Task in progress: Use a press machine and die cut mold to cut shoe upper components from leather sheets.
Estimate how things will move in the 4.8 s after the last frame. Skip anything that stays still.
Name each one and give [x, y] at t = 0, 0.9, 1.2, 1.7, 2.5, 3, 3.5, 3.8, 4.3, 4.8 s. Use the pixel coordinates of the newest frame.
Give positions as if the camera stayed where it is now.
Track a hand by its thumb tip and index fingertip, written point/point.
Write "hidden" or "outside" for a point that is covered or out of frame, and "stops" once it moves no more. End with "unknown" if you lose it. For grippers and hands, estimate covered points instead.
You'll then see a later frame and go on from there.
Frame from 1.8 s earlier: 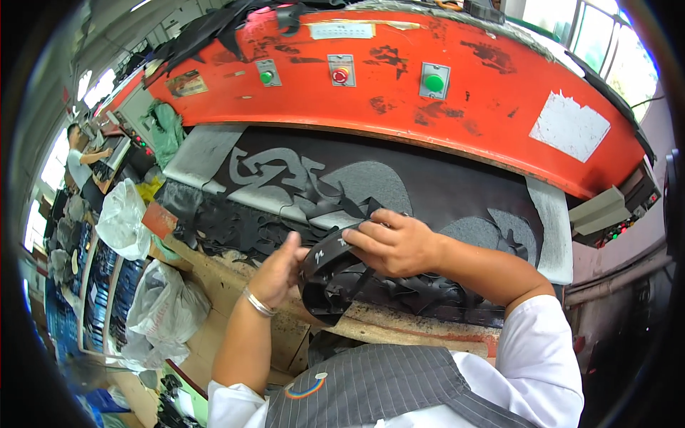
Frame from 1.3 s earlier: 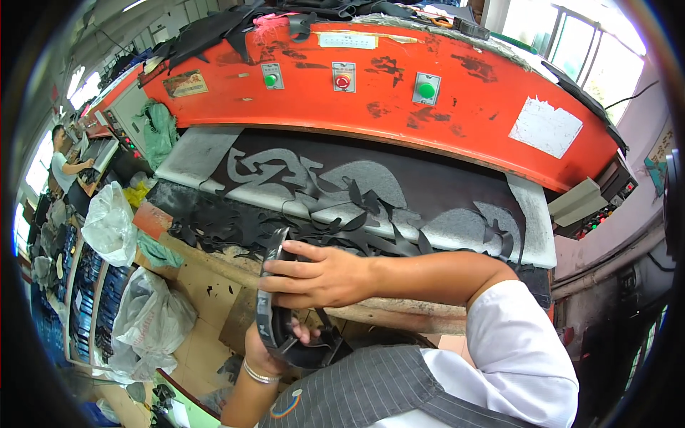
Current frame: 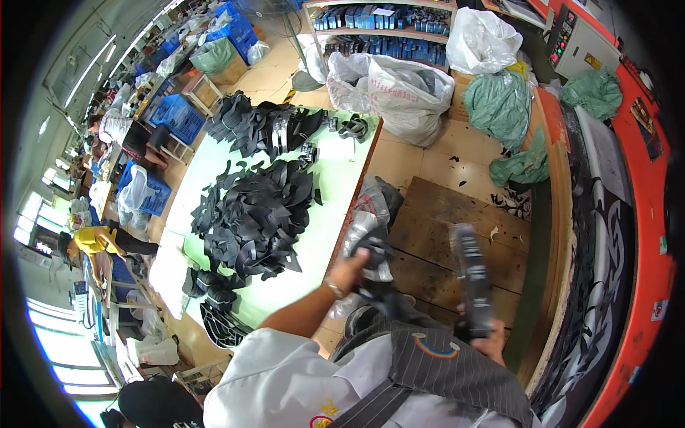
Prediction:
large curved metal cutting die: [472, 280] [584, 349] [583, 350] [584, 352] [595, 353] [595, 353] [595, 353] [595, 353] [590, 350] [588, 371]
left hand: [356, 250]/[357, 269] [497, 181]/[494, 177] [580, 306]/[582, 301] [574, 330]/[582, 324] [620, 223]/[619, 223] [634, 208]/[624, 208] [547, 331]/[545, 327] [547, 329]/[547, 321] [573, 336]/[579, 335] [581, 337]/[588, 333]
right hand: [475, 346]/[471, 316] [560, 357]/[572, 352] [560, 363]/[570, 358] [557, 367]/[572, 371] [588, 365]/[595, 374] [607, 344]/[607, 352] [519, 356]/[533, 354] [529, 365]/[534, 360] [589, 322]/[588, 321] [586, 388]/[585, 390]

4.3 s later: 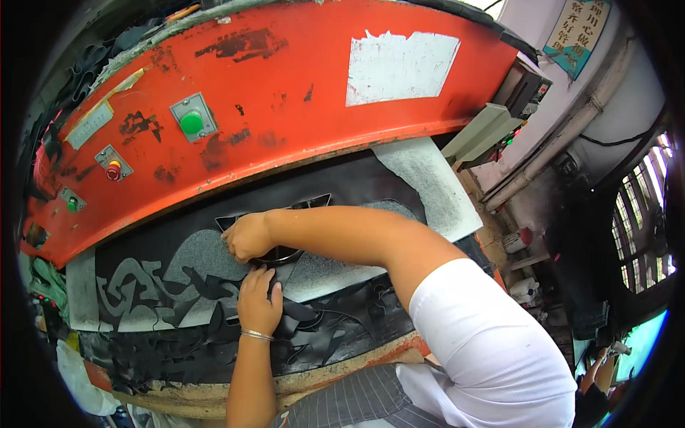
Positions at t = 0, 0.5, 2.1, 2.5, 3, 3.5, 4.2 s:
large curved metal cutting die: [276, 230] [307, 193] [314, 201] [291, 233] hidden hidden [300, 195]
left hand: [275, 287]/[269, 273] [270, 263]/[259, 249] [263, 248]/[258, 243] [150, 260]/[139, 253] [142, 324]/[139, 318] [298, 392]/[295, 393] [288, 389]/[283, 395]
right hand: [245, 258]/[245, 255] [335, 160]/[338, 155] [361, 212]/[358, 179] [311, 245]/[321, 210] [246, 316]/[253, 298] [338, 397]/[329, 386] [314, 210]/[315, 169]

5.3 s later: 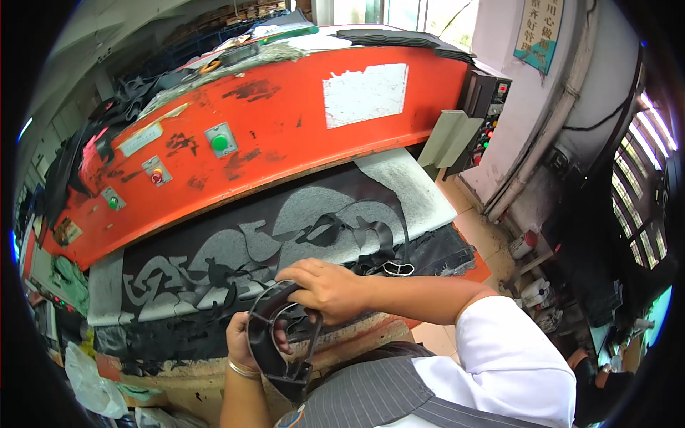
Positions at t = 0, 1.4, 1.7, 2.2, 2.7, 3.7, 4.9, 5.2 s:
large curved metal cutting die: [283, 340] [285, 345] [262, 337] stops
small metal cutting die: [398, 267] [398, 267] [398, 267] [405, 291] [263, 288] [121, 315] [129, 300] [130, 297]
left hand: [240, 310]/[279, 316] outside [206, 416]/[203, 405] [180, 422]/[179, 417] [173, 389]/[171, 385] [148, 360]/[151, 357] [177, 378]/[178, 380] [176, 377]/[176, 377]
right hand: [312, 314]/[299, 298] [322, 331]/[313, 300] [364, 264]/[371, 246] [407, 302]/[412, 285] [278, 302]/[283, 284] [144, 321]/[132, 289] [122, 304]/[131, 306] [124, 299]/[136, 294]

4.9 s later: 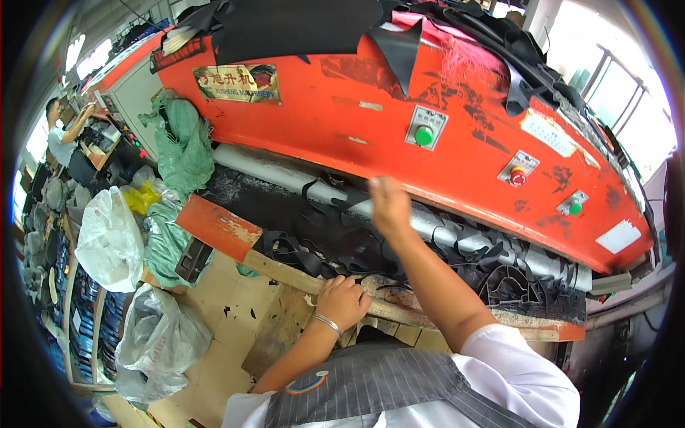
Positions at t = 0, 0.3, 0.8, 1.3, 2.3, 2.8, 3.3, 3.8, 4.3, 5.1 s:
large curved metal cutting die: [510, 289] [510, 289] [510, 289] [510, 289] [510, 289] [510, 289] [504, 274] [556, 258] [584, 290] [570, 226]
small metal cutting die: [325, 172] [322, 170] [344, 194] [451, 234] hidden hidden hidden hidden hidden hidden
black leather sheet with cutouts: [449, 230] [449, 230] [449, 230] [449, 230] [467, 204] [473, 210] [483, 208] [503, 202] stops
left hand: [367, 296]/[359, 297] [361, 294]/[356, 293] [351, 274]/[347, 279] [424, 163]/[426, 169] [436, 167]/[426, 173] [438, 192]/[433, 200] [453, 232]/[444, 240] [439, 251]/[435, 241] [536, 239]/[531, 220] [538, 317]/[535, 295]
right hand: [373, 182]/[375, 189] [318, 167]/[335, 172] [347, 201]/[357, 201] [446, 245]/[453, 230] [560, 254]/[564, 257] [569, 278]/[571, 281] [475, 292]/[478, 291] [559, 253]/[537, 265] [585, 309]/[568, 307] [561, 256]/[561, 240]

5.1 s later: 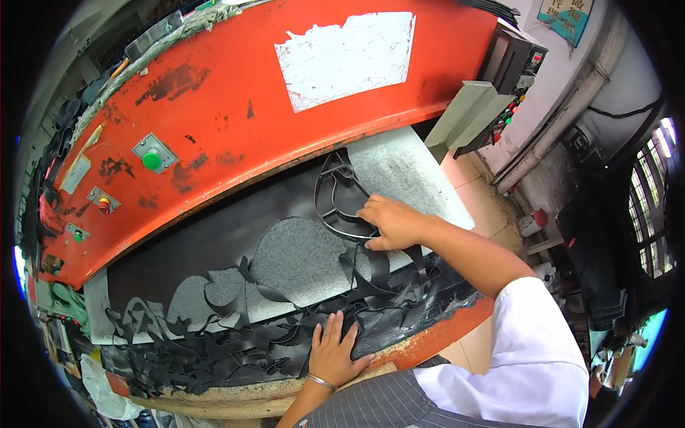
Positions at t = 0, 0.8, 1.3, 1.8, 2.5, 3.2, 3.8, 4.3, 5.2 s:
large curved metal cutting die: [345, 199] [348, 191] [352, 187] [343, 186] [352, 199] [352, 199] [352, 199] [352, 199] [412, 202]
left hand: [372, 357]/[354, 327] [318, 231]/[306, 201] [327, 223]/[310, 193] [312, 225]/[300, 196] [297, 248]/[278, 213] [86, 273]/[77, 268] [274, 345]/[271, 341] [280, 369]/[274, 374] [362, 362]/[354, 339]
right hand: [372, 245]/[362, 216] [384, 237]/[384, 195] [387, 237]/[383, 199] [381, 234]/[376, 200] [406, 241]/[411, 197] [154, 211]/[164, 198] [310, 350]/[308, 326] [332, 338]/[333, 318] [434, 215]/[437, 207]

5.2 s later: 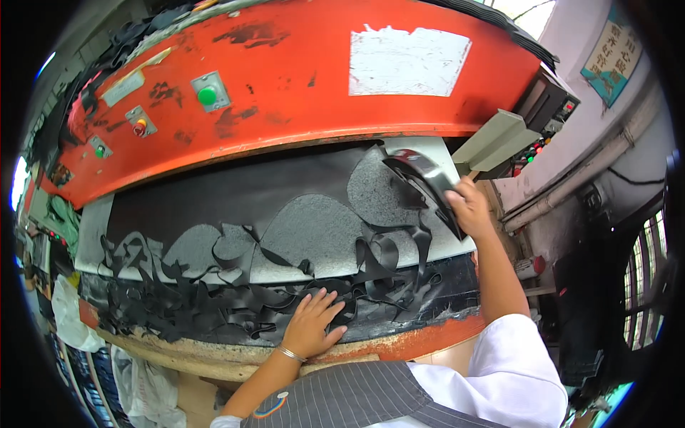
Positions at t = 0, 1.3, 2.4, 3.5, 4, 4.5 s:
large curved metal cutting die: [426, 187] [266, 337] [234, 318] stops
small metal cutting die: hidden hidden [206, 242] [380, 167] hidden hidden
curved black leather cut pieces: [420, 190] outside hidden hidden hidden hidden
left hand: [345, 330]/[343, 305] outside [162, 388]/[165, 383] [178, 314]/[178, 310] [116, 198]/[100, 198] [170, 304]/[168, 311]
right hand: [444, 199]/[447, 195] [278, 365]/[271, 365] [203, 249]/[213, 220] [388, 188]/[390, 162] [222, 169]/[240, 140] [235, 195]/[247, 186]

